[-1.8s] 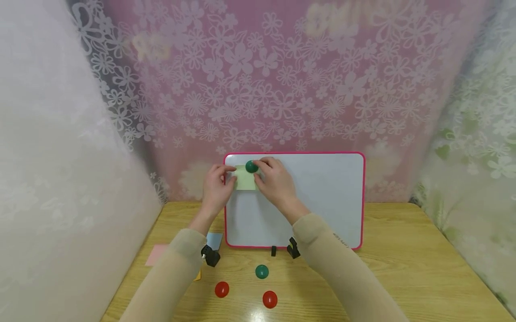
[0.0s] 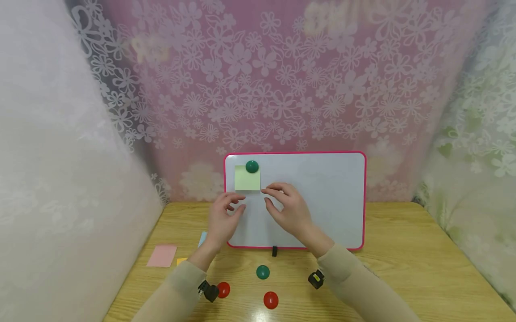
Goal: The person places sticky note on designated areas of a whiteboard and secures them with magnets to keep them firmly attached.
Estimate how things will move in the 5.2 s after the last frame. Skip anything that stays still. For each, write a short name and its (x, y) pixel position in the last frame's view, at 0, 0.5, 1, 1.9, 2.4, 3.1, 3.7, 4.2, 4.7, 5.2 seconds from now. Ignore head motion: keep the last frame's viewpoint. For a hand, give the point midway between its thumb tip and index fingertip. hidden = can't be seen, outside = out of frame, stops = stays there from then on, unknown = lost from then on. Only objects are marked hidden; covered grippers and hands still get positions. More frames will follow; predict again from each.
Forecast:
orange sticky note: (182, 263) (182, 263) (182, 263) (182, 263) (182, 263) (193, 268) stops
left hand: (252, 202) (254, 223) (250, 238) (219, 256) (202, 257) (201, 260) (200, 261) (199, 261) stops
right hand: (270, 197) (270, 219) (266, 242) (272, 289) (271, 295) (271, 302) (275, 303) (280, 304) stops

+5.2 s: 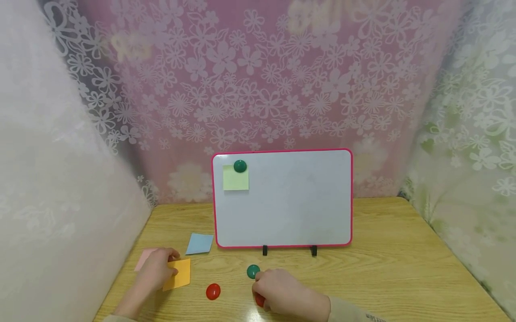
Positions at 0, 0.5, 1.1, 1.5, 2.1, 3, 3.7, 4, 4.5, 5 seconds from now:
orange sticky note: (177, 274) (177, 274) (178, 273) (178, 273) (180, 274) (182, 274) (187, 273) (188, 269) (191, 266) (197, 261)
round red magnet: (261, 300) (261, 300) (261, 300) (261, 300) (262, 301) (263, 302) (265, 300) (266, 299) (267, 295) (268, 291)
left hand: (184, 263) (183, 264) (184, 263) (183, 262) (185, 261) (188, 260) (190, 259) (191, 255) (192, 253) (196, 249)

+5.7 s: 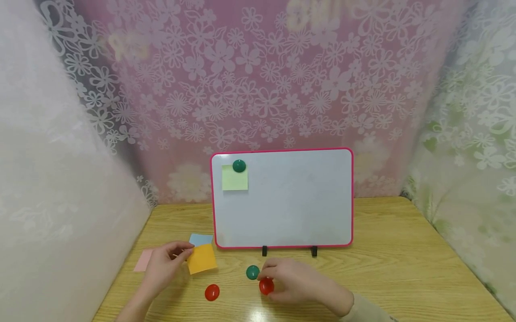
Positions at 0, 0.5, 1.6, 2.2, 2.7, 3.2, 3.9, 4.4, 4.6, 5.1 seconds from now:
orange sticky note: (202, 259) (209, 259) (230, 259) (237, 257) (243, 257) (248, 256) (258, 255) (260, 255) (261, 253) (264, 243)
round red magnet: (267, 286) (267, 280) (271, 266) (271, 262) (273, 261) (275, 257) (280, 252) (282, 252) (283, 249) (285, 236)
left hand: (200, 248) (207, 249) (228, 247) (235, 246) (240, 246) (247, 244) (256, 243) (258, 243) (258, 242) (262, 231)
right hand: (269, 287) (270, 282) (273, 267) (274, 265) (275, 263) (277, 259) (282, 254) (284, 254) (285, 252) (287, 240)

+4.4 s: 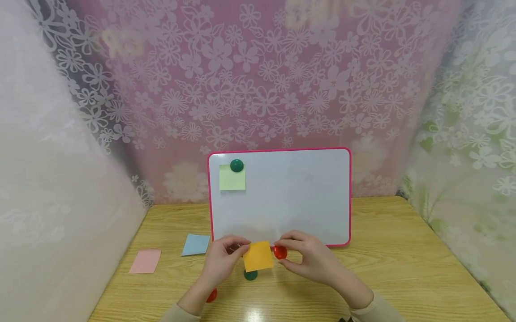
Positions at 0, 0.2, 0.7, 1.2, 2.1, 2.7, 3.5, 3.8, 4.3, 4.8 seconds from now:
orange sticky note: (258, 256) (259, 253) (262, 243) (266, 237) (267, 227) (269, 218) (273, 203) (274, 200) (274, 190) (273, 182)
round red magnet: (280, 252) (281, 250) (283, 237) (283, 230) (288, 219) (288, 214) (289, 202) (289, 197) (288, 188) (287, 178)
left hand: (256, 244) (256, 242) (260, 232) (264, 226) (267, 216) (271, 207) (276, 193) (277, 189) (278, 179) (275, 171)
right hand: (282, 255) (283, 253) (286, 240) (286, 232) (291, 222) (291, 215) (292, 204) (292, 198) (291, 189) (290, 180)

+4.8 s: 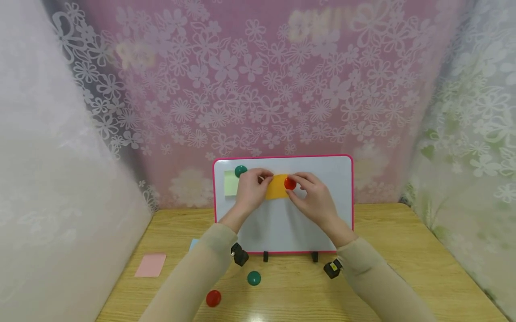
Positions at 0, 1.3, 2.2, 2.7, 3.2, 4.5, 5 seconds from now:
round red magnet: (290, 183) (281, 174) (275, 174) stops
right hand: (292, 185) (284, 175) (278, 174) stops

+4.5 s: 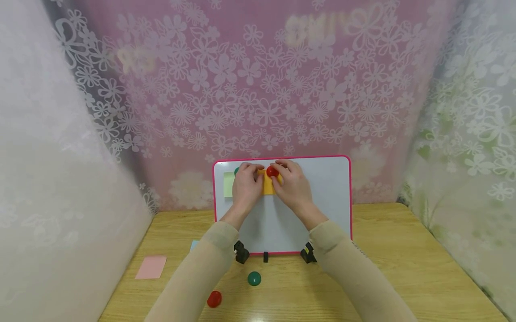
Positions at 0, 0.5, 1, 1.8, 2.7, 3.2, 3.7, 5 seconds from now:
left hand: (269, 172) (268, 172) (269, 176) (272, 186) (272, 199) (268, 221) (261, 235) (226, 253)
right hand: (278, 171) (279, 172) (279, 174) (281, 181) (282, 191) (278, 206) (276, 224) (269, 266)

